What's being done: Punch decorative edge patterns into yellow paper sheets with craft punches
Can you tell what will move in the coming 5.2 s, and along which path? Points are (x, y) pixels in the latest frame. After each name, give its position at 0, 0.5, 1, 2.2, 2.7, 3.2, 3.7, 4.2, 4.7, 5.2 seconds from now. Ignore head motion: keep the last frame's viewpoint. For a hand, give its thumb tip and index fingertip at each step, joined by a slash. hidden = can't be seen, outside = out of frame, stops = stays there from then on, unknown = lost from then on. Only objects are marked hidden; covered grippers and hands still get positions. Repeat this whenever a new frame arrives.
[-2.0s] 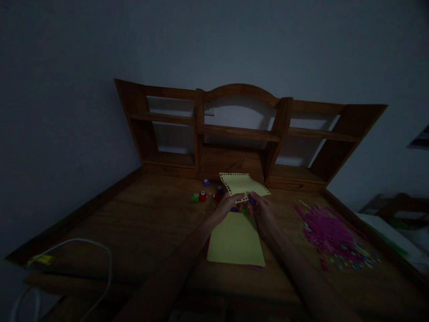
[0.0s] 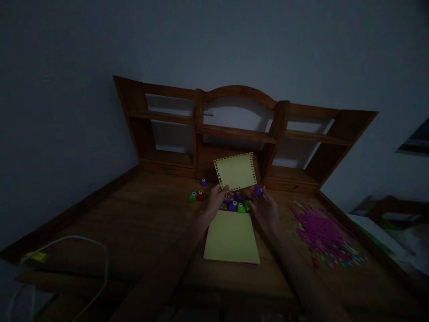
yellow paper sheet with punched edges: (235, 172) (226, 167) (228, 164) (218, 165) (216, 168) (222, 169) (233, 173) (232, 173) (233, 173) (239, 176)
purple craft punch: (257, 191) (257, 192) (250, 195) (229, 221) stops
red craft punch: hidden hidden hidden (263, 207) (263, 204) (249, 195) (240, 197) (242, 197) stops
left hand: (232, 186)/(230, 187) (228, 184)/(225, 183) (228, 185)/(228, 181) (213, 179)/(212, 182) (223, 184)/(221, 184) (230, 184)/(230, 191) (237, 187)/(235, 190) (238, 187)/(234, 196) (239, 188)/(236, 194) (240, 190)/(236, 202)
right hand: (263, 189)/(258, 189) (263, 189)/(259, 190) (250, 194)/(248, 195) (235, 208)/(234, 201) (263, 204)/(265, 207) (246, 196)/(249, 192) (245, 197)/(243, 196) (245, 198)/(244, 193) (246, 198)/(246, 193) (248, 197)/(247, 197)

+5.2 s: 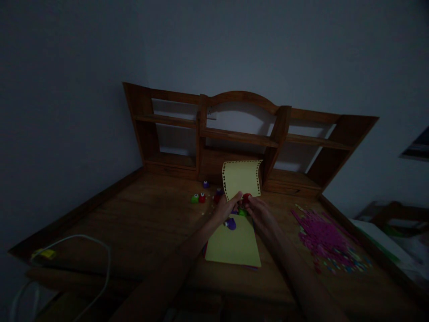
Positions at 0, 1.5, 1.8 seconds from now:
yellow paper sheet with punched edges: (241, 179) (237, 178) (232, 175)
left hand: (242, 193)/(238, 204) (240, 191)/(240, 202) (236, 188)/(238, 194)

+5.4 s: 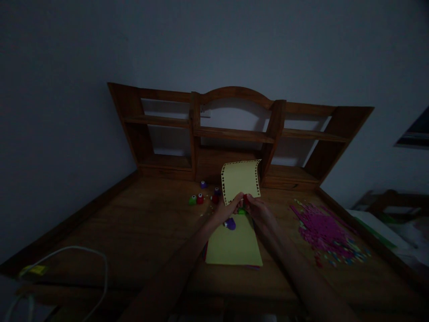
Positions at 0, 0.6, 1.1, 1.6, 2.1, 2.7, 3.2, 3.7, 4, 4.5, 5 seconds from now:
yellow paper sheet with punched edges: (241, 180) (236, 176) (230, 174) (232, 174) (233, 174) (234, 175) (238, 177) (242, 179) (247, 179) (250, 176) (250, 179)
red craft punch: (245, 200) (243, 198) (242, 201) (242, 201) (249, 201) (260, 198) (269, 200) stops
left hand: (242, 194)/(241, 204) (238, 190)/(239, 200) (235, 186)/(236, 200) stops
right hand: (248, 197)/(248, 205) (244, 199)/(243, 199) (242, 202)/(242, 200) (245, 200)/(243, 199) (251, 199)/(249, 198) (260, 192)/(263, 201) (255, 192)/(256, 192) stops

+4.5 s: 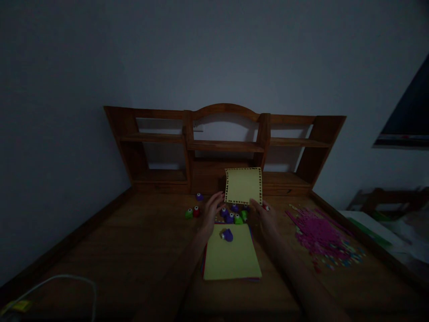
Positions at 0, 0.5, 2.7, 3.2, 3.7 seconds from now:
yellow paper sheet with punched edges: (243, 185) (243, 188) (228, 199) (230, 196) (239, 195)
left hand: (220, 197)/(222, 193) (221, 197)/(222, 192) (202, 189)/(218, 188) (199, 189)/(214, 189) (213, 192)/(210, 186)
right hand: (253, 201)/(252, 201) (250, 201)/(251, 201) (246, 204)/(246, 208) (249, 202)/(250, 208) (255, 200)/(256, 208)

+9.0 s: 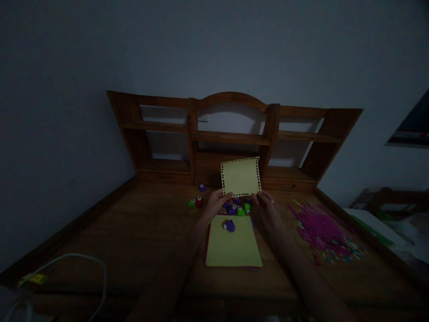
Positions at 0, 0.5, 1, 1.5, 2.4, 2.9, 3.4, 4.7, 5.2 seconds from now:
yellow paper sheet with punched edges: (241, 177) (237, 175) (232, 170) stops
red craft punch: (262, 199) (258, 197) (258, 203) (255, 205) (256, 204) hidden hidden hidden hidden
left hand: (234, 193)/(233, 195) (225, 185)/(226, 192) (221, 183)/(224, 187) stops
right hand: (260, 194)/(260, 192) (262, 192)/(255, 198) (256, 198)/(256, 202) (251, 207)/(255, 205) (254, 205)/(253, 203) (245, 204)/(244, 200) (235, 214)/(231, 204) (236, 215)/(236, 208) (239, 203)/(242, 201)

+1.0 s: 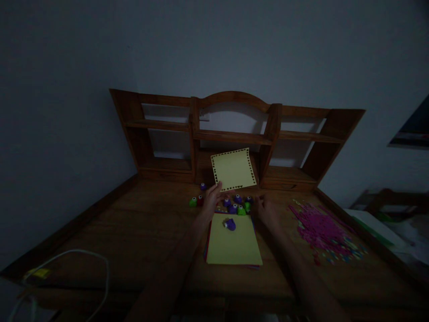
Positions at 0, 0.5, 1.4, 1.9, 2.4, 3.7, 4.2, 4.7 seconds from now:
right hand: (257, 198)/(257, 201) (252, 207)/(256, 205) (254, 204)/(254, 202) (245, 203)/(245, 199) (236, 213)/(232, 203) (237, 214)/(237, 207) (240, 203)/(243, 201) unknown

